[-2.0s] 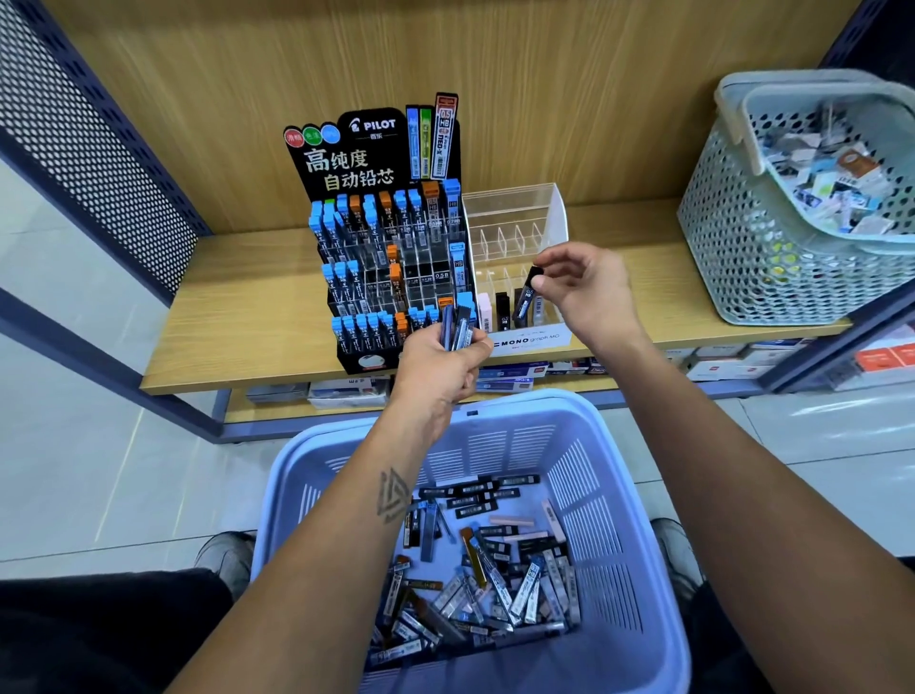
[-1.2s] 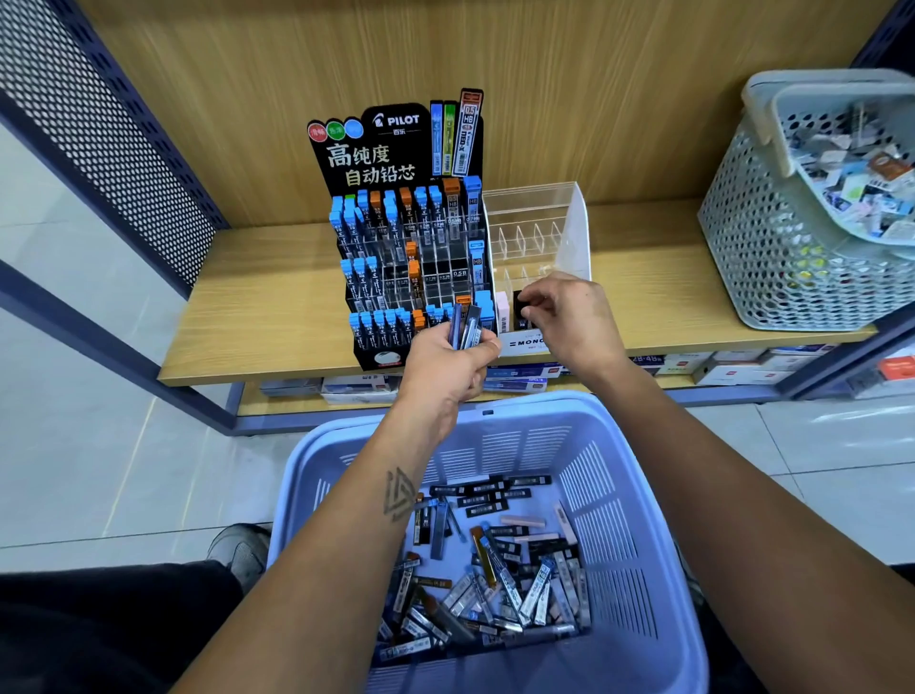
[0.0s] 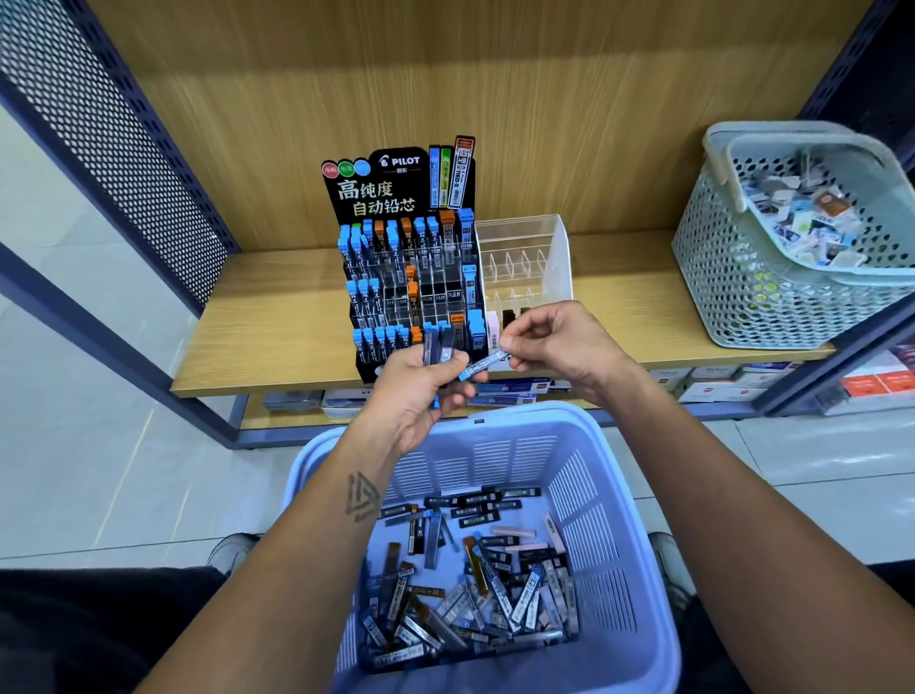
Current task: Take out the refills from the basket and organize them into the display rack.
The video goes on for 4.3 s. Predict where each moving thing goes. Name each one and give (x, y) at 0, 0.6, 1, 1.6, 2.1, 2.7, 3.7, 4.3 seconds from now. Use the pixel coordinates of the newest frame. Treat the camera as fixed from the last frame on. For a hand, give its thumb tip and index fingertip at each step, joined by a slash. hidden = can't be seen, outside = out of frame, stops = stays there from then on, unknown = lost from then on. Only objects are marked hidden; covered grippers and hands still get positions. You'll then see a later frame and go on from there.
bunch of mixed lead refill cases: (437, 351) (442, 340) (467, 344) (424, 345) (347, 356) (381, 349) (418, 349) (443, 351)
slim blue-capped lead refill case: (483, 365) (548, 323) (552, 311) (466, 335) (445, 329) hidden hidden hidden
black lead refill case: hidden hidden hidden hidden hidden hidden (466, 334) (534, 309)
left hand: (466, 361)/(469, 360) (462, 350)/(461, 356) (481, 341)/(490, 349) (444, 355)/(445, 360) (367, 349)/(382, 356) (394, 355)/(410, 359) (447, 354)/(449, 354) (459, 342)/(483, 354)
right hand: (500, 353)/(501, 348) (551, 316)/(536, 301) (555, 295)/(559, 285) (482, 314)/(483, 304) (448, 307)/(443, 303) (459, 320)/(448, 307) (486, 321)/(479, 304) (541, 297)/(540, 282)

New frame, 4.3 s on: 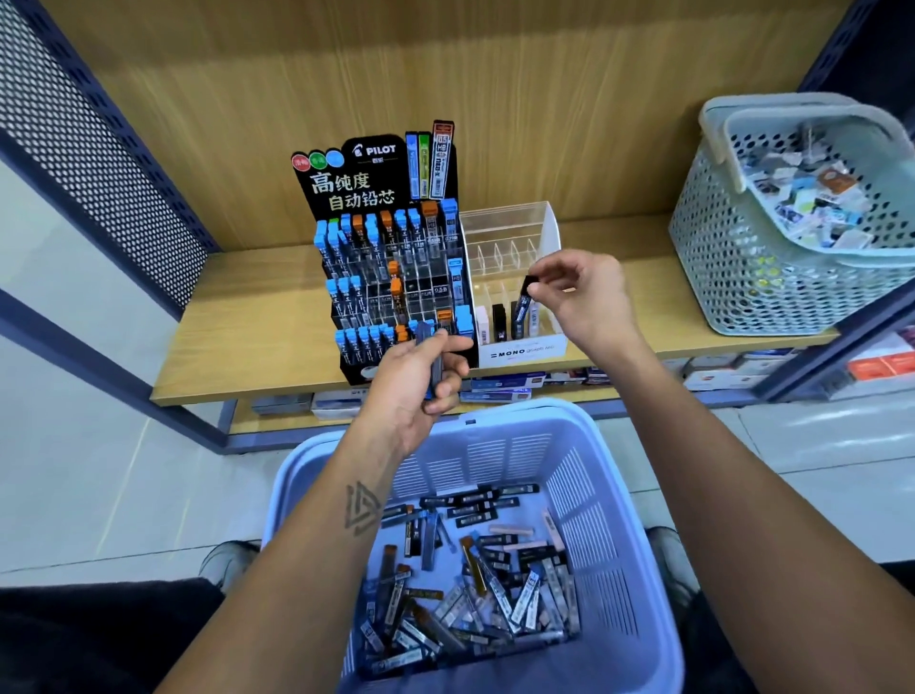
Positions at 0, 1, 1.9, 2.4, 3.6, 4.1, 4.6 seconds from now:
bunch of mixed lead refill cases: (429, 351) (434, 358) (376, 377) (376, 355) (365, 365) stops
black lead refill case: (523, 303) (506, 324) hidden hidden hidden hidden hidden
left hand: (445, 341)/(471, 352) (449, 344)/(475, 356) (406, 376)/(428, 374) (394, 359)/(392, 356) (376, 360)/(386, 360) stops
right hand: (530, 290)/(528, 274) (510, 320)/(501, 309) (439, 343)/(436, 338) (424, 384)/(403, 337) (444, 319)/(422, 309) (447, 333)/(415, 319) (447, 337)/(416, 313)

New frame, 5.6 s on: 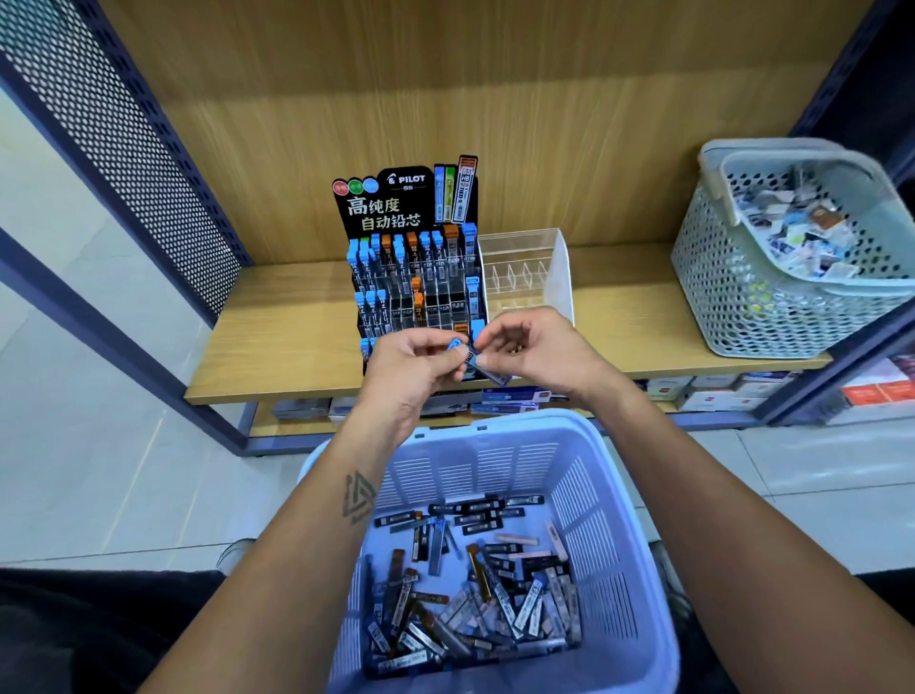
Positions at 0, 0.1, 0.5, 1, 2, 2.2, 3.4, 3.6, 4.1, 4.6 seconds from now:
wide blue-capped lead refill case: (479, 362) (482, 362) (515, 319) (481, 291) hidden hidden hidden hidden hidden hidden
left hand: (464, 358)/(464, 344) (466, 353)/(464, 337) (459, 358)/(451, 322) (484, 365)/(465, 317) (433, 399)/(432, 392) (424, 503)/(422, 498) (447, 558)/(413, 525) (441, 557)/(416, 518) (432, 565)/(413, 534) (418, 554)/(410, 534)
right hand: (479, 366)/(480, 352) (480, 368)/(475, 341) (520, 307)/(519, 290) (488, 281)/(485, 268) (489, 396)/(474, 400) (484, 471)/(476, 480) (456, 560)/(476, 498) (461, 554)/(484, 500) (469, 554)/(483, 513) (464, 550)/(469, 512)

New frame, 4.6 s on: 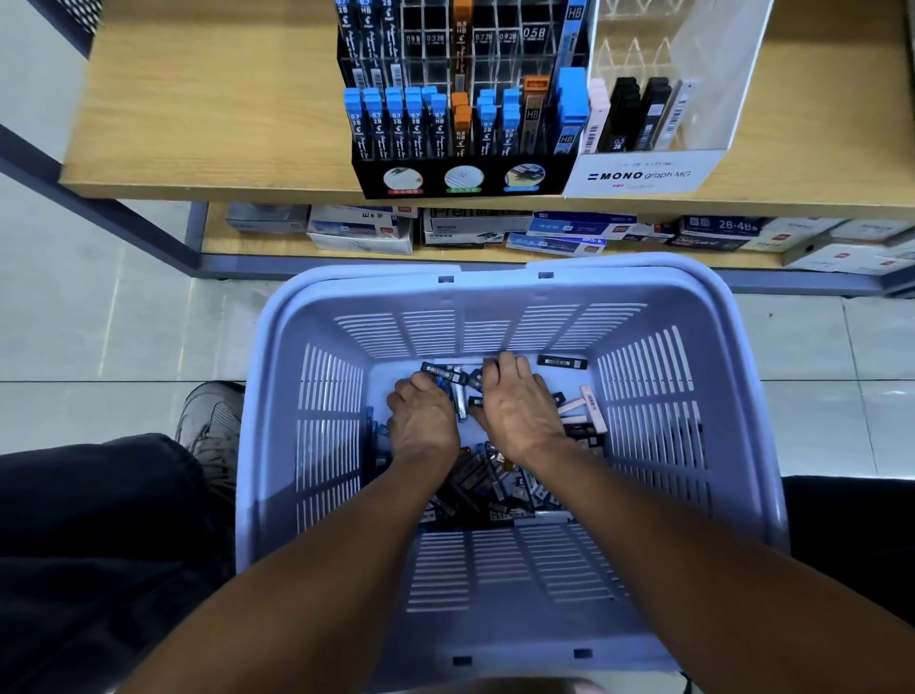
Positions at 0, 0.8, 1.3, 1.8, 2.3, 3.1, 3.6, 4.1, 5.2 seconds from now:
bunch of blue-capped lead refill cases: (446, 388) (433, 376) (441, 369) (437, 257) (450, 46) (522, 73) (529, 4) (509, 18) outside
bunch of black lead refill cases: hidden hidden (499, 384) (569, 317) (690, 230) outside outside outside (702, 43)
black lead refill case: hidden hidden hidden hidden (624, 62) (709, 9) outside (654, 14) outside
left hand: (429, 412)/(419, 389) (429, 392)/(420, 391) (451, 384)/(444, 394) (496, 264)/(457, 310) (527, 69)/(496, 102) (612, 68)/(590, 103) outside/(599, 36) (570, 8)/(582, 50) (590, 27)/(589, 48)
right hand: (483, 411)/(493, 370) (503, 388)/(478, 358) (501, 373)/(491, 375) (557, 292)/(550, 315) (672, 156)/(658, 199) outside/(732, 13) outside outside (634, 67)/(625, 80)

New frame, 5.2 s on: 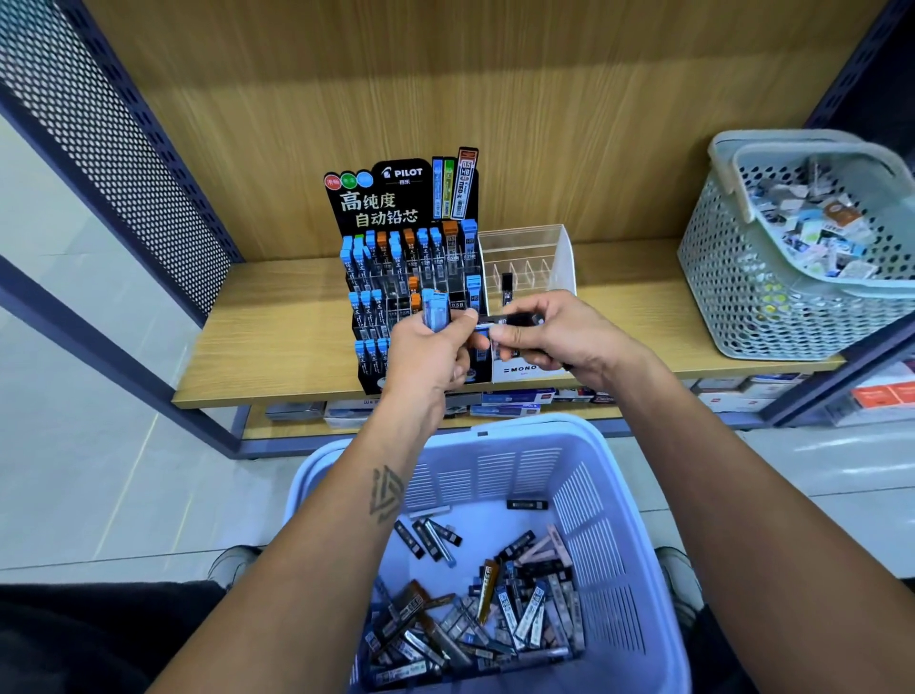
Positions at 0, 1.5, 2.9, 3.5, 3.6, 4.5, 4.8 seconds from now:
bunch of blue-capped lead refill cases: (436, 310) (451, 330) (437, 340) (399, 325) (397, 327) (456, 324) (450, 331)
bunch of black lead refill cases: (522, 319) (531, 284) hidden hidden hidden hidden hidden
black lead refill case: hidden hidden (476, 327) (461, 344) (460, 344) (556, 303) (540, 328)
left hand: (468, 318)/(468, 327) (478, 340)/(484, 345) (475, 362)/(471, 363) (436, 336)/(435, 330) (439, 337)/(433, 331) (492, 342)/(491, 331) (485, 349)/(480, 341)
right hand: (492, 332)/(493, 334) (516, 287)/(515, 278) (477, 302)/(473, 305) (477, 356)/(483, 341) (476, 362)/(481, 343) (566, 288)/(565, 278) (549, 310)/(544, 302)

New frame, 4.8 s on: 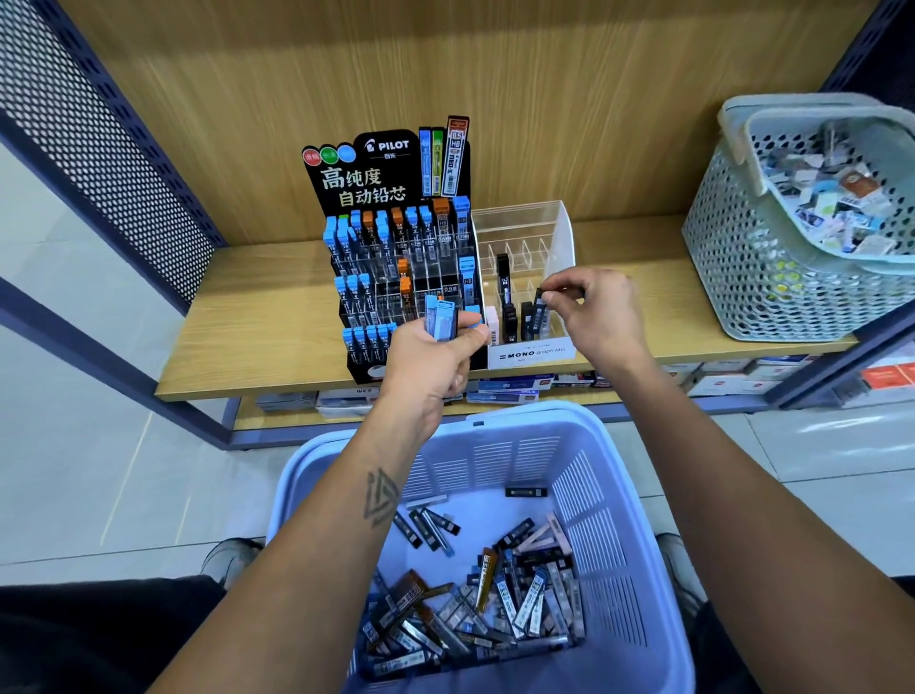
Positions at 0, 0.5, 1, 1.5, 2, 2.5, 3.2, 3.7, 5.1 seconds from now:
bunch of blue-capped lead refill cases: (442, 318) (446, 322) (446, 326) (438, 326) (399, 319) (414, 306) (437, 313) (443, 319) (404, 369)
black lead refill case: hidden hidden (555, 335) (506, 329) (463, 329) (478, 331) (544, 306) (534, 321) hidden
left hand: (480, 335)/(474, 328) (482, 342)/(481, 331) (481, 347)/(480, 342) (481, 349)/(487, 343) (444, 337)/(437, 325) (461, 325)/(452, 317) (471, 333)/(469, 333) (477, 340)/(474, 338) (437, 369)/(443, 365)
right hand: (547, 293)/(542, 284) (536, 317)/(533, 309) (548, 304)/(535, 291) (509, 277)/(490, 269) (476, 337)/(474, 323) (476, 357)/(474, 324) (545, 306)/(543, 292) (535, 330)/(542, 307) (462, 348)/(454, 323)

